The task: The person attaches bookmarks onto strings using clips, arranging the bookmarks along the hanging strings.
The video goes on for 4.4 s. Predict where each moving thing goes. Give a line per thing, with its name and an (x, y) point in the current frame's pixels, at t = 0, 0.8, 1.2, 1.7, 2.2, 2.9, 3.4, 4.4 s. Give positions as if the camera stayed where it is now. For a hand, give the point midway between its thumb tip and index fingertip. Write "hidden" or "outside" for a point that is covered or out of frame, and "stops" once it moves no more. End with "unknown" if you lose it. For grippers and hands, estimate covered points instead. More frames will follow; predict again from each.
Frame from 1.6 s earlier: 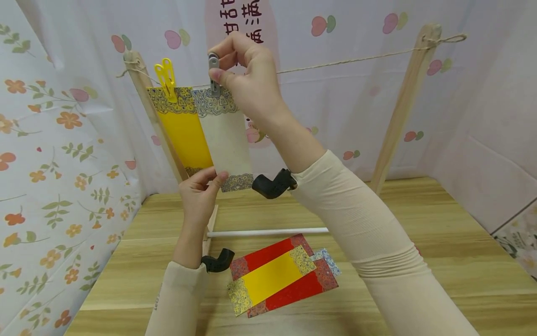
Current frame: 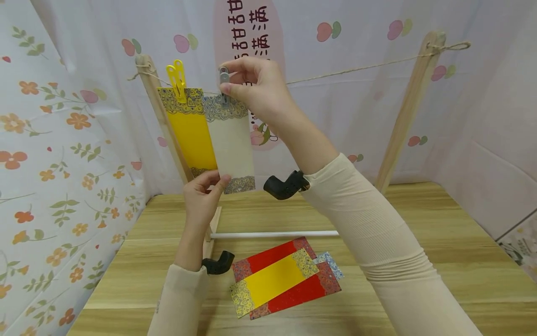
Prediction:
left hand: (231, 177) (225, 185) (227, 190) (227, 197) (239, 214) (257, 236) (269, 250) (273, 268)
right hand: (223, 77) (225, 78) (236, 77) (262, 101) (288, 140) (339, 175) (380, 190) (406, 210)

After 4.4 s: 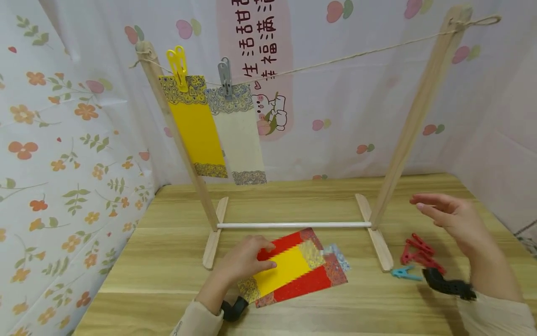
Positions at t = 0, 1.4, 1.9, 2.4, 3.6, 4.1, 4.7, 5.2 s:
yellow bookmark with patterned ends: (281, 271) (285, 268) (284, 267) (282, 267) (271, 262) (270, 255) (274, 248) (276, 242)
red clip: (421, 245) (422, 245) (419, 244) hidden (414, 233) (407, 228) (397, 224) (380, 226)
left hand: (279, 260) (284, 271) (284, 270) (279, 270) (267, 260) (266, 253) (268, 247) (269, 242)
right hand: (418, 203) (417, 240) (415, 242) unknown

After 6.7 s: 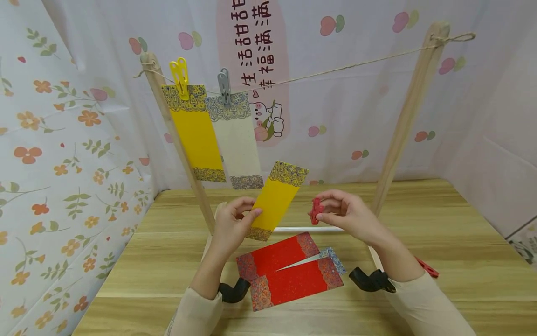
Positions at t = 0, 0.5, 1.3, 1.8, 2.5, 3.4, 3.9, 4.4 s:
yellow bookmark with patterned ends: (275, 200) (273, 185) (268, 158) (268, 151) (269, 145) stops
red clip: (316, 211) (306, 180) (299, 131) (291, 110) (277, 82) (269, 75) (265, 78) (267, 81)
left hand: (264, 209) (263, 194) (263, 172) (262, 164) (264, 158) (265, 154) stops
right hand: (318, 210) (310, 178) (302, 129) (295, 106) (279, 76) (269, 65) (264, 69) (267, 75)

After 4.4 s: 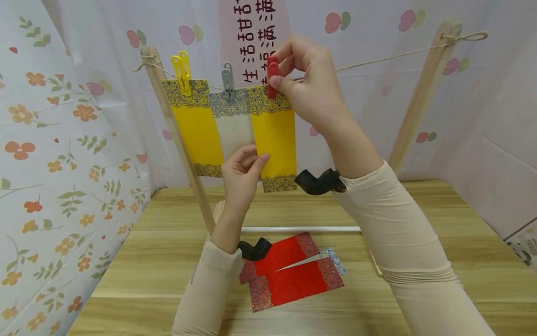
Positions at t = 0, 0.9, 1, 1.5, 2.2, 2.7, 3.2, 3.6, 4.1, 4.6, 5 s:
left hand: (268, 152) (266, 150) (266, 150) (268, 154) (262, 185) (259, 205) (265, 230) (265, 243) (263, 254) (264, 262) (268, 270)
right hand: (273, 71) (270, 74) (270, 75) (270, 76) (285, 72) (309, 98) (329, 149) (353, 184) (396, 206) (418, 223) (423, 245)

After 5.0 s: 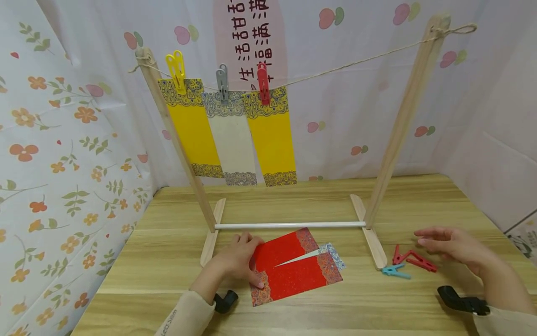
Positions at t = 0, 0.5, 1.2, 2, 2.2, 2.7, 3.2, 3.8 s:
red bookmark with patterned ends: (277, 251) (276, 250) (275, 248) (274, 253) (270, 255) (261, 259) (253, 257) (263, 248)
red clip: (420, 261) (420, 261) (422, 262) (419, 256) (418, 251) (414, 244) (406, 239) (397, 239)
left hand: (267, 266) (265, 262) (264, 258) (263, 254) (258, 253) (248, 257) (239, 256) (245, 252)
right hand: (421, 239) (418, 252) (415, 259) (414, 252) (413, 245) (409, 236) (404, 232) (396, 229)

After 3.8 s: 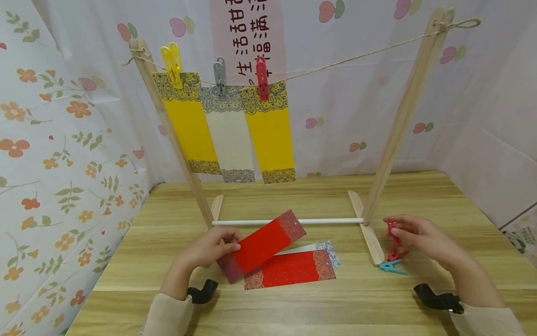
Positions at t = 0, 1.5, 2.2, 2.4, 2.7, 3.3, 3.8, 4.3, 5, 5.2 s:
red bookmark with patterned ends: (262, 245) (296, 209) (308, 169) (306, 161) (309, 150) (312, 135) (311, 134) stops
red clip: (394, 235) (352, 203) (349, 183) (347, 175) (344, 150) (346, 104) (333, 79) (323, 66) (318, 54) (316, 56)
left hand: (243, 249) (275, 225) (285, 191) (288, 186) (292, 177) (301, 166) (302, 164) stops
right hand: (394, 225) (355, 198) (352, 178) (351, 168) (349, 143) (352, 97) (339, 71) (330, 53) (324, 36) (320, 35)

